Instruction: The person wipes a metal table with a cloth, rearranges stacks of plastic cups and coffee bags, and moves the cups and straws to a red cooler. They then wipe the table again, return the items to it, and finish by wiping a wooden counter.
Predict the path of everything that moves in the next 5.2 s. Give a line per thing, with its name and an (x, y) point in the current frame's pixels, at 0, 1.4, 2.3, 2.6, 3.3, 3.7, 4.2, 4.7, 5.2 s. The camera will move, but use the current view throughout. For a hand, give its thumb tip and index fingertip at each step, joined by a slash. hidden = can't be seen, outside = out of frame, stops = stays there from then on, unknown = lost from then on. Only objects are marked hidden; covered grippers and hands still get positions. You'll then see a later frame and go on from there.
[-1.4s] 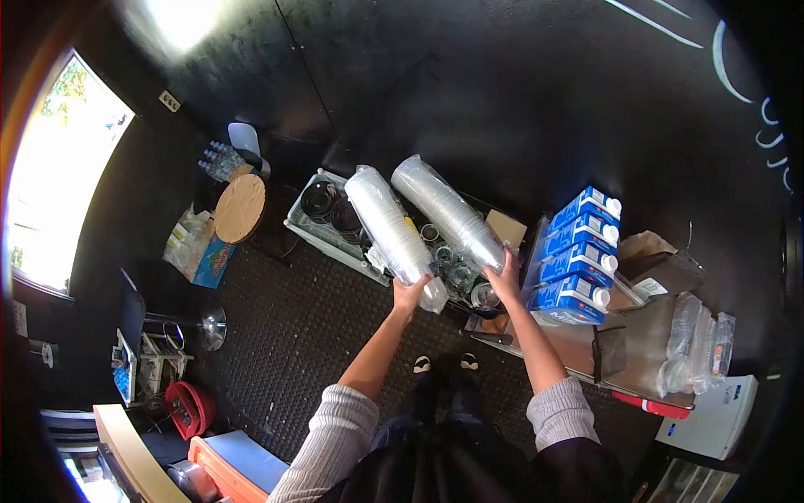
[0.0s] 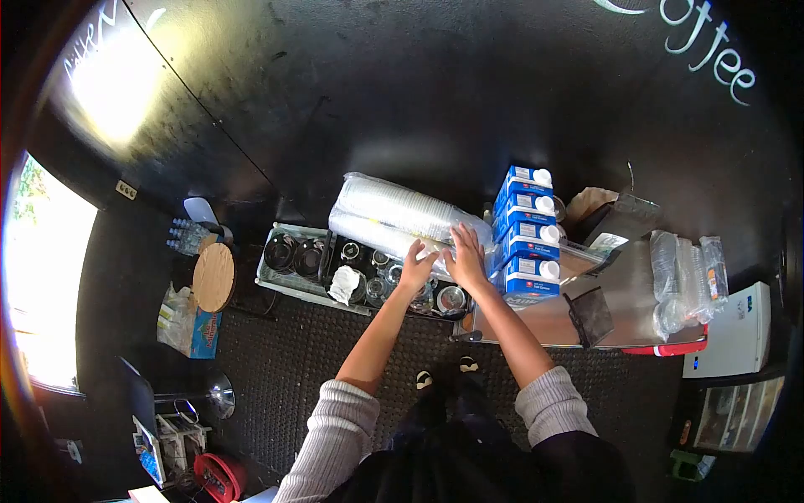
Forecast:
dark grey cloth: (589, 316) (604, 312) (613, 316) (606, 303) (625, 265) stops
large black coffee bag: (618, 229) (618, 229) (618, 229) (618, 229) (618, 229) (618, 229) (596, 220) (596, 227) (612, 229)
clear pouch of brown powder: (578, 260) (578, 260) (578, 260) (578, 260) (578, 260) (578, 269) (559, 260) (558, 260) (553, 260)
left hand: (437, 252)/(417, 240) (611, 328)/(607, 323) (621, 345)/(623, 333) (611, 319)/(612, 307) (608, 304)/(605, 289) (574, 303)/(558, 290) (562, 286)/(544, 273) stops
right hand: (445, 252)/(453, 228) (614, 333)/(621, 318) (622, 309)/(622, 297) (595, 322)/(603, 296) (629, 255)/(634, 240) (628, 259)/(629, 245) (605, 261)/(611, 244) (604, 273)/(614, 254) (602, 274)/(606, 258)

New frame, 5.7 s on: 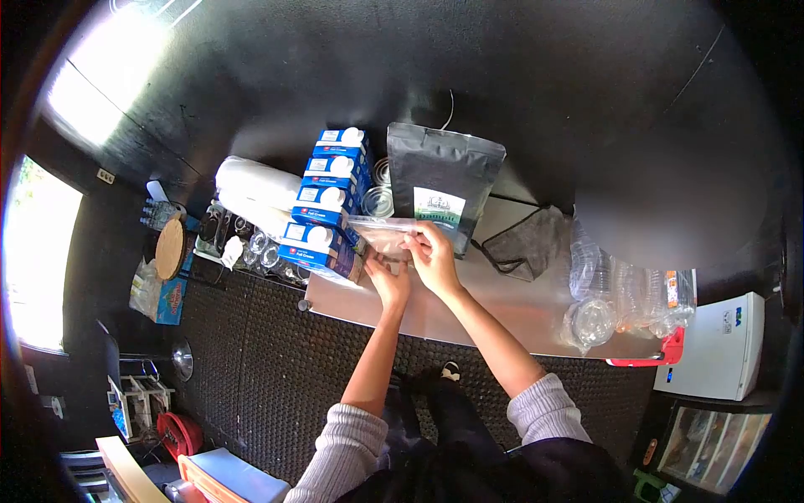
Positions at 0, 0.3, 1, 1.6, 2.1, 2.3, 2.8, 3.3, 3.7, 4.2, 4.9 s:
dark grey cloth: (528, 243) (528, 243) (525, 244) (507, 250) (522, 267) (527, 289) (453, 304) (503, 329) (420, 305) (506, 268) (531, 295)
left hand: (404, 259)/(373, 245) (405, 261)/(373, 248) (437, 293)/(423, 271) (454, 290)/(445, 273) (455, 293)/(447, 275) (450, 294)/(442, 273) (370, 328)/(359, 308) (360, 333)/(351, 315) (412, 331)/(408, 314) (473, 313)/(474, 294) (473, 333)/(476, 315)
right hand: (407, 238)/(407, 228) (409, 243)/(415, 224) (520, 243)/(539, 227) (500, 250)/(506, 225) (518, 269)/(530, 247) (520, 288)/(540, 273) (440, 319)/(444, 299) (497, 336)/(507, 319) (401, 334)/(406, 308) (486, 266)/(497, 243) (521, 289)/(547, 280)

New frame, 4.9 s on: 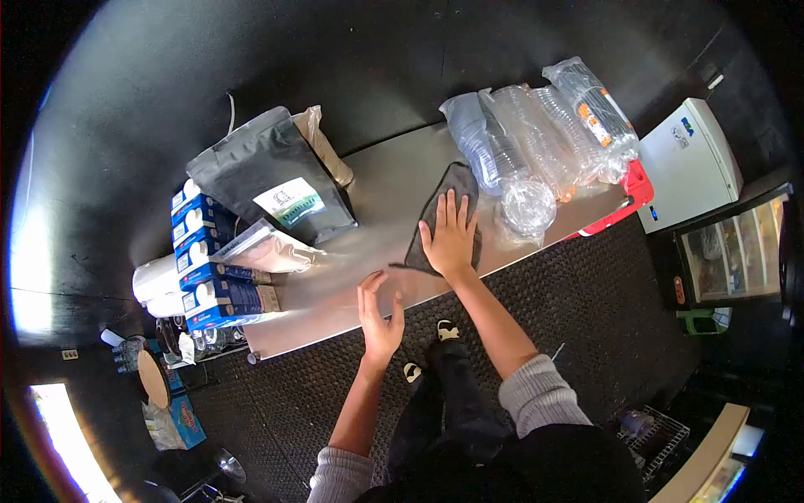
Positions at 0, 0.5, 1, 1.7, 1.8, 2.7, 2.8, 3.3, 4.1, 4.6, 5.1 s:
dark grey cloth: (445, 220) (410, 260) (509, 280) (564, 207) (565, 208) (504, 222) (496, 231) (601, 207) (554, 117) stops
small bag of clear lids: (526, 209) (526, 209) (526, 209) (538, 215) (530, 222) (462, 267) (478, 257) (521, 241) (539, 242) (528, 215) (530, 217)
left hand: (395, 294)/(385, 275) (401, 330)/(390, 313) (513, 236)/(483, 228) (543, 215)/(503, 214) (535, 224)/(505, 219) (463, 276)/(440, 263) (480, 265)/(459, 252) (525, 247)/(502, 238) (549, 251)/(516, 237) (526, 220)/(488, 220) (526, 281)/(494, 258)
right hand: (428, 220)/(450, 195) (410, 301)/(405, 278) (542, 287)/(538, 280) (581, 231)/(576, 219) (581, 232)/(576, 221) (520, 256)/(511, 237) (526, 266)/(514, 249) (621, 227)/(618, 212) (595, 193)/(592, 163) (559, 232)/(555, 201) (562, 243)/(566, 212)

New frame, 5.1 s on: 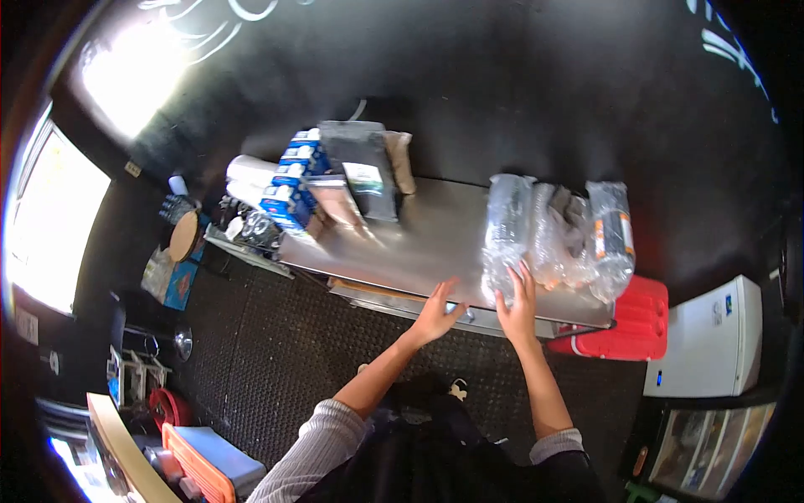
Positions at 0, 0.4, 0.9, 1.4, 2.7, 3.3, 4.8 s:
long sleeve of clear plastic cups: (251, 171) (251, 171) (251, 171) (251, 170) (160, 245) (199, 304) (412, 228)
left hand: (463, 303)/(452, 276) (293, 268)/(292, 257) (243, 228)/(249, 227) (240, 221)/(246, 219) (166, 247)/(182, 232) (190, 308)/(223, 282) (387, 269)/(393, 266)
right hand: (501, 291)/(512, 269) (318, 275)/(322, 274) (254, 198)/(262, 178) (271, 191)/(283, 163) (206, 249)/(199, 292) (258, 400)/(262, 385) (388, 291)/(414, 277)

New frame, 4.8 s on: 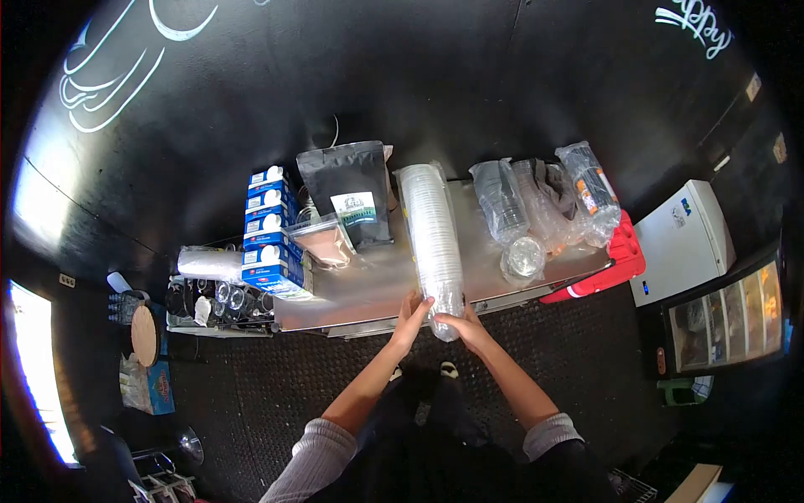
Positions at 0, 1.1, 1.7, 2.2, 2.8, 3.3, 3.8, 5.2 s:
long sleeve of clear plastic cups: (211, 264) (211, 264) (211, 264) (212, 268) (214, 262) (175, 267) (148, 300) (519, 347)
left hand: (432, 297)/(422, 290) (441, 301)/(429, 301) (338, 315)/(329, 302) (209, 314)/(209, 308) (193, 305)/(200, 301) (166, 283)/(191, 276) (142, 328)/(162, 304) (529, 396)/(555, 365)
right hand: (436, 317)/(446, 292) (428, 283)/(443, 244) (362, 302)/(379, 301) (228, 294)/(228, 271) (230, 277)/(239, 250) (176, 289)/(193, 273) (168, 352)/(180, 387) (511, 478)/(537, 472)

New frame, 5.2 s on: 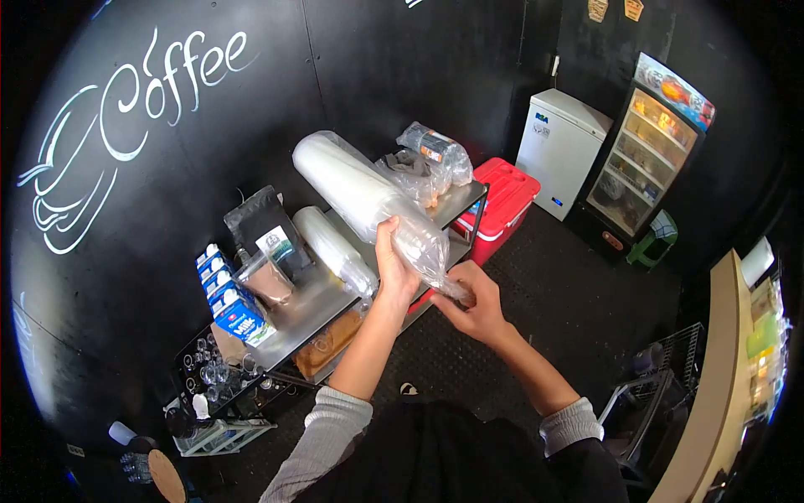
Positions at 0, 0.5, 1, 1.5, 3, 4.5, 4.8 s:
long sleeve of clear plastic cups: (371, 204) (371, 162) (376, 146) (374, 189) (354, 224) (352, 216) (352, 216)
long sleeve of clear plastic cups: (335, 251) (335, 251) (335, 251) (335, 251) (330, 247) (332, 235) (332, 235)
left hand: (390, 218)/(410, 209) (380, 179)/(399, 178) (410, 185)/(410, 188) (409, 224)/(404, 230) (357, 266)/(328, 268) (369, 223)/(345, 205) (369, 223)/(348, 205)
right hand: (444, 291)/(452, 267) (431, 216)/(421, 222) (437, 209)/(429, 207) (423, 223)/(410, 230) (367, 238)/(374, 224) (383, 196)/(385, 182) (368, 205)/(383, 198)

